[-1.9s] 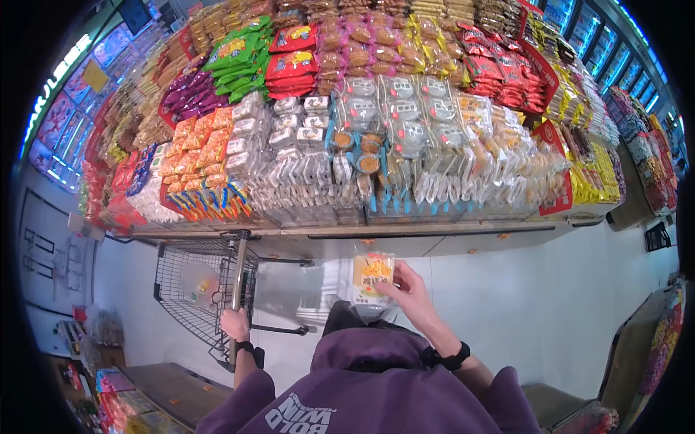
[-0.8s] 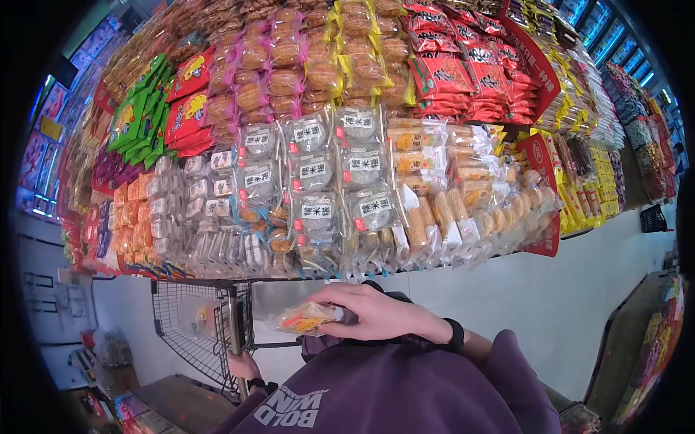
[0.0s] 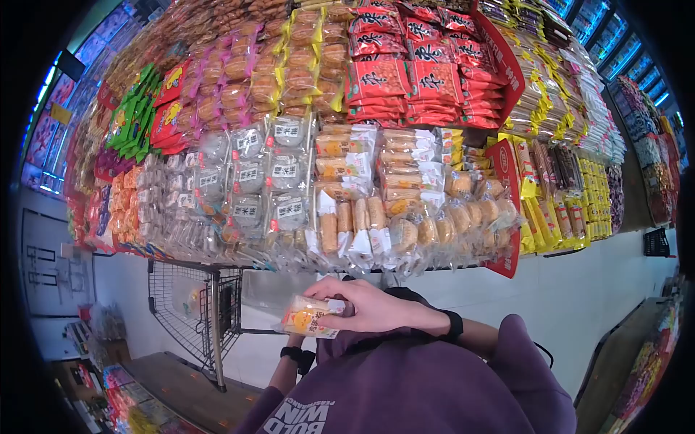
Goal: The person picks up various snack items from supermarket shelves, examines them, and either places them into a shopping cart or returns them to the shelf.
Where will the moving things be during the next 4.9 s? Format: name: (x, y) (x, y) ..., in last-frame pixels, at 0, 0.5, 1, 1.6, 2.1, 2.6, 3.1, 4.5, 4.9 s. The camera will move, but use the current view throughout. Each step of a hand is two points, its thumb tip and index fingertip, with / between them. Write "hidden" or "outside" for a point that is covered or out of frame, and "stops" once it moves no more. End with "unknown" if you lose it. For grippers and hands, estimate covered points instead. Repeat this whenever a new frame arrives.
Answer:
egg roll packet with yellow chick label: (312, 317) (380, 297) (407, 242) (430, 244) (426, 242) (426, 253) (404, 265) (406, 265) (429, 256)
left hand: (328, 301)/(320, 278) (405, 312)/(411, 292) (354, 272)/(369, 255) (428, 275)/(414, 265) (434, 291)/(436, 273) (413, 281)/(398, 255) (395, 284)/(386, 266) (386, 285)/(383, 276) (396, 281)/(394, 265)
right hand: (324, 323)/(309, 294) (399, 312)/(394, 255) (422, 264)/(423, 212) (442, 254)/(419, 217) (456, 242)/(421, 222) (423, 279)/(420, 234) (414, 288)/(402, 253) (416, 278)/(392, 274) (425, 274)/(429, 238)

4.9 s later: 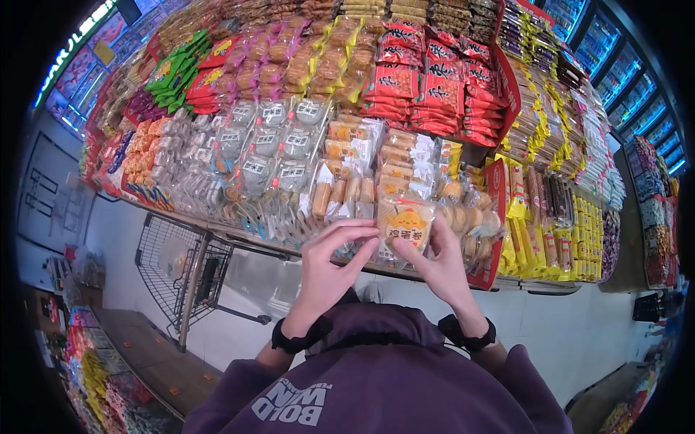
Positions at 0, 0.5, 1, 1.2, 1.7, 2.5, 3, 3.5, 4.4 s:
egg roll packet with yellow chick label: (404, 228) (382, 125) (355, 124) (348, 130) (347, 130) (344, 128) (345, 130) (343, 130) (354, 127)
left hand: (370, 245)/(371, 229) (356, 161)/(346, 145) (358, 172)/(347, 146) (356, 173)/(345, 145) (350, 186)/(341, 152) (362, 179)/(350, 149) (350, 186)/(342, 163) (353, 186)/(345, 168) (363, 181)/(347, 146)
right hand: (397, 242)/(407, 213) (397, 140)/(410, 119) (366, 137)/(375, 118) (355, 144)/(361, 123) (360, 142)/(364, 136) (353, 146)/(346, 124) (370, 156)/(352, 139) (373, 160)/(354, 149) (384, 131)/(362, 115)

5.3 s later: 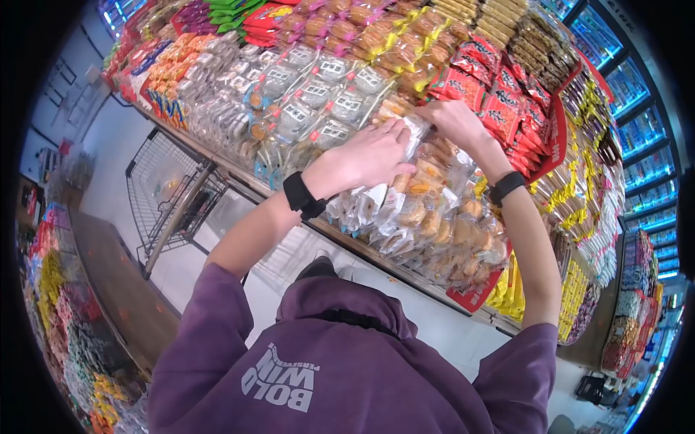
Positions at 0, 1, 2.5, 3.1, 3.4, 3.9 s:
left hand: (410, 167)/(402, 128) (399, 180)/(390, 134) (444, 211)/(427, 189) (452, 209)/(442, 162) (450, 208)/(437, 169) (447, 214)/(431, 186)
right hand: (433, 119)/(425, 114) (410, 153)/(400, 133) (438, 183)/(433, 157) (444, 208)/(449, 173) (450, 212)/(451, 177) (438, 161)/(438, 141)

